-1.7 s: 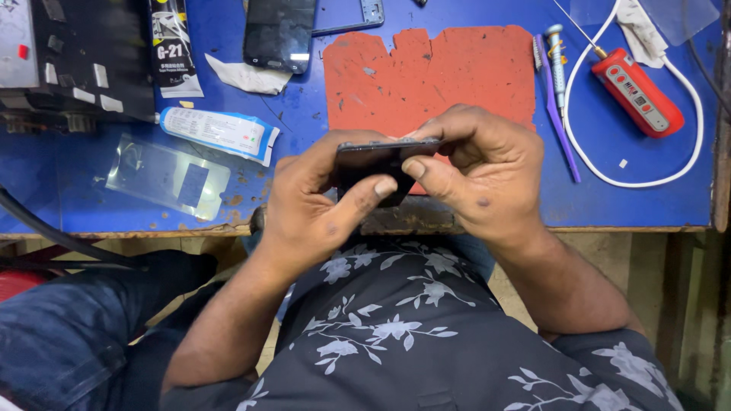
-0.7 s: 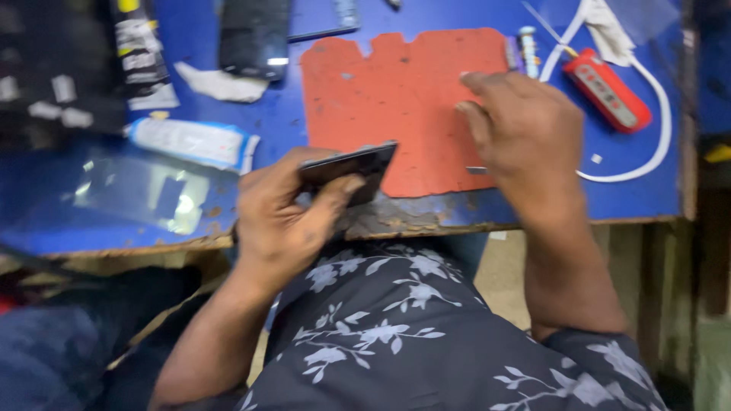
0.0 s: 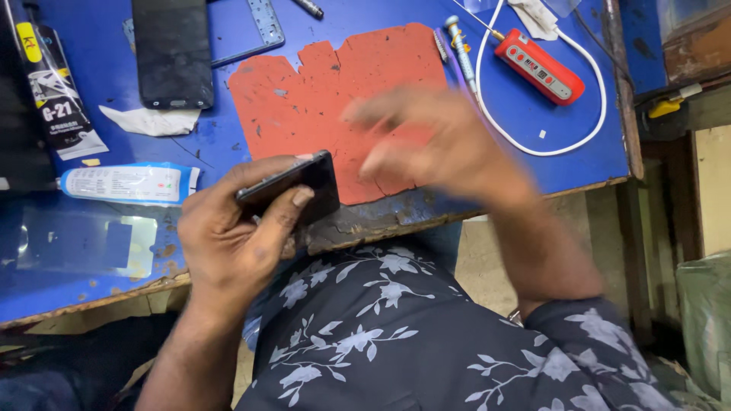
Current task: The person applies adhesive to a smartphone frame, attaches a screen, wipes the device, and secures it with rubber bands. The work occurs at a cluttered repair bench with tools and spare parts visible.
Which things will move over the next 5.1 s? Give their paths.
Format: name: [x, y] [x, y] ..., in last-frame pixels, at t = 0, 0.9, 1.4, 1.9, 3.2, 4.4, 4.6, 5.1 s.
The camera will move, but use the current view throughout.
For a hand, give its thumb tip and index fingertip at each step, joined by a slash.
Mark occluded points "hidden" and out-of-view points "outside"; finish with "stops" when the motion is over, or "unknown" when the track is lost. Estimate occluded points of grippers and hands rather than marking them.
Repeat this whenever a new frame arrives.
black smartphone screen and frame assembly: [292, 191] [270, 183] [245, 209] [241, 199] [222, 170] [284, 206] [279, 206] [267, 188]
crumpled white tissue: [533, 17] [291, 155] [188, 213] [237, 123] [310, 129] [231, 161] [237, 163] [285, 119]
left hand: [305, 188]/[293, 164] [300, 186]/[293, 161] [275, 196]/[269, 179] [246, 187]/[235, 158] [145, 207]/[116, 133] [309, 198]/[312, 189] [305, 196]/[301, 200] [292, 185]/[291, 166]
right hand: [387, 140]/[377, 112] [353, 184]/[344, 171] [232, 204]/[201, 204] [274, 149]/[276, 138] [317, 172]/[322, 149] [246, 200]/[237, 173] [230, 198]/[227, 174] [280, 142]/[289, 120]

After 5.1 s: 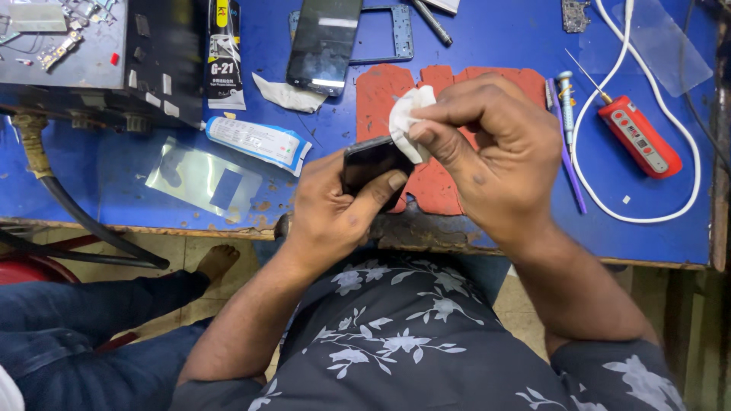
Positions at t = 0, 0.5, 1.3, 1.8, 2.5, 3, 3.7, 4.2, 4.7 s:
black smartphone screen and frame assembly: [377, 171] [356, 164] [268, 135] [300, 153] [316, 160] [396, 152] [379, 182] [384, 173] [477, 151]
crumpled white tissue: [409, 119] [392, 136] [441, 164] [483, 113] [474, 127] stops
left hand: [400, 174]/[402, 159] [386, 167]/[379, 150] [264, 136]/[269, 114] [283, 143]/[300, 112] [305, 152]/[320, 122] [237, 206]/[252, 186] [340, 168]/[338, 140] [349, 153]/[353, 133] [94, 269]/[34, 231]
right hand: [417, 131]/[430, 115] [409, 140]/[414, 137] [448, 170]/[444, 161] [476, 156]/[473, 137] [375, 203]/[378, 193] [412, 188]/[411, 173] [401, 224]/[398, 198] [410, 217]/[406, 191] [472, 187]/[476, 155]

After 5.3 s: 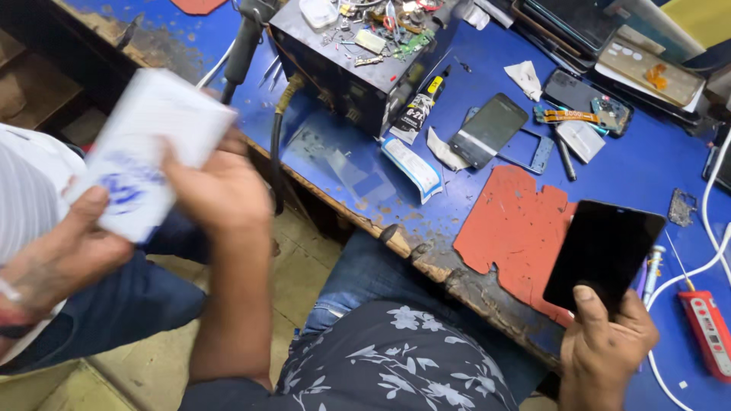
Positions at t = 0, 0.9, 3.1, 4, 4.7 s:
black smartphone screen and frame assembly: [603, 260] [648, 259] [553, 194] [553, 193] [582, 192]
white Mtrue box: [151, 154] [543, 177] [585, 158] stops
left hand: [167, 146]/[166, 116] [560, 228]/[572, 185] [551, 214]/[554, 166] [550, 215]/[555, 164] [593, 226]/[582, 167]
right hand: [578, 286]/[595, 272] [629, 285]/[645, 285] unknown

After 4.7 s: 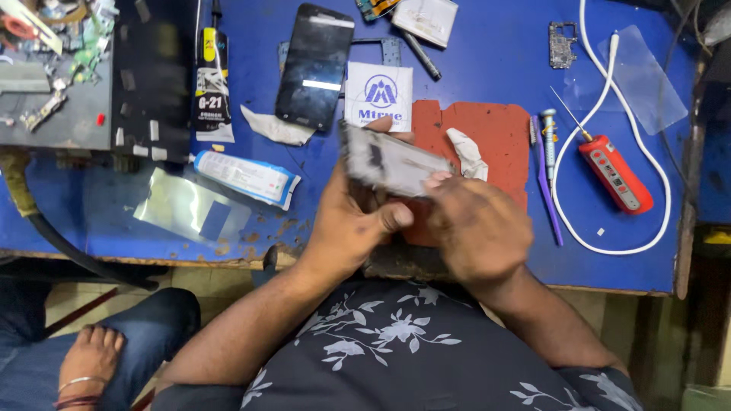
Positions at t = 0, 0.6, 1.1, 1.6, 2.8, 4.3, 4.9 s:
black smartphone screen and frame assembly: [396, 163] [404, 173] [395, 155] [405, 177] [423, 199] [326, 256] [270, 253]
left hand: [413, 214]/[387, 129] [382, 154]/[382, 148] [360, 152]/[357, 134] [365, 184]/[344, 130] [406, 186]/[411, 168] [347, 260]/[344, 220] [286, 245]/[286, 204]
right hand: [445, 193]/[445, 175] [440, 198]/[440, 185] [441, 199]/[444, 174] [452, 200]/[461, 185] [450, 196]/[459, 183] [402, 196]/[400, 183] [365, 154]/[357, 145]

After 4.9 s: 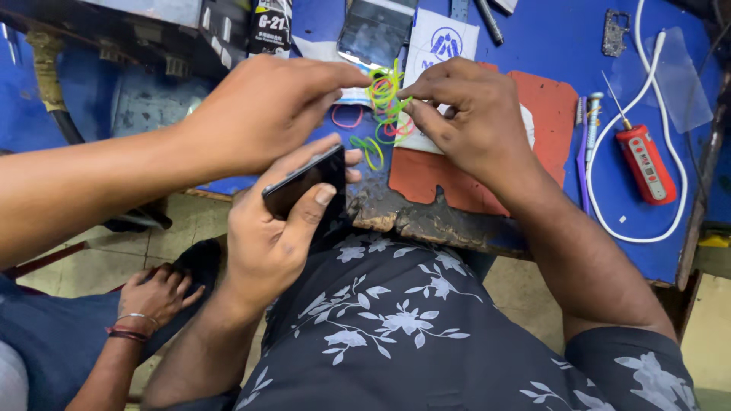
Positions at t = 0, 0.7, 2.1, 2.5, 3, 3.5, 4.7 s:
black smartphone screen and frame assembly: [308, 194] [385, 183] [396, 154] [395, 144] [410, 151] [383, 96] [381, 98]
green rubber band: [397, 107] [477, 160] [410, 152] [472, 169] [420, 155] [374, 106] [348, 93]
left hand: [330, 187]/[331, 141] [406, 180]/[420, 154] [397, 144]/[386, 123] [401, 130]/[385, 108] [410, 148]/[400, 127] [357, 74]/[353, 57] [409, 102]/[375, 25]
right hand: [412, 104]/[405, 92] [483, 155]/[473, 149] [398, 206]/[447, 114] [449, 163]/[477, 157] [409, 192]/[467, 119] [398, 187]/[403, 179] [401, 190]/[420, 170]

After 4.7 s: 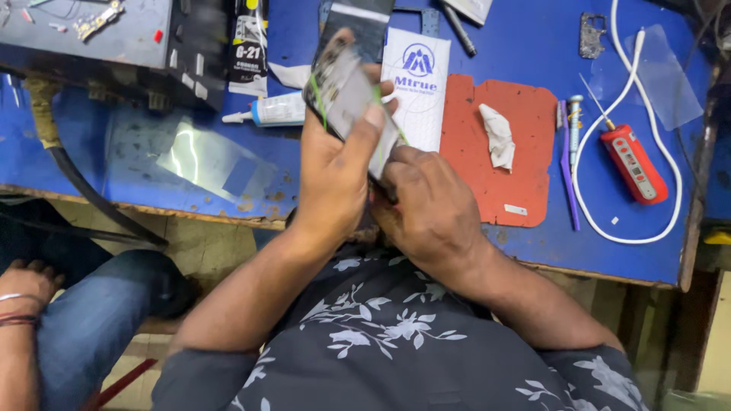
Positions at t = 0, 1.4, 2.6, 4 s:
black smartphone screen and frame assembly: [354, 112] [285, 129] [399, 145] [369, 170]
green rubber band: [323, 108] [277, 111] [406, 112] [381, 127]
green rubber band: hidden hidden [458, 175] [393, 193]
left hand: [379, 114]/[345, 47] [311, 133]/[308, 85] [397, 166]/[394, 88] [363, 180]/[405, 118]
right hand: [382, 197]/[394, 177] [376, 200]/[377, 182] [450, 194]/[452, 142] [414, 211]/[412, 196]

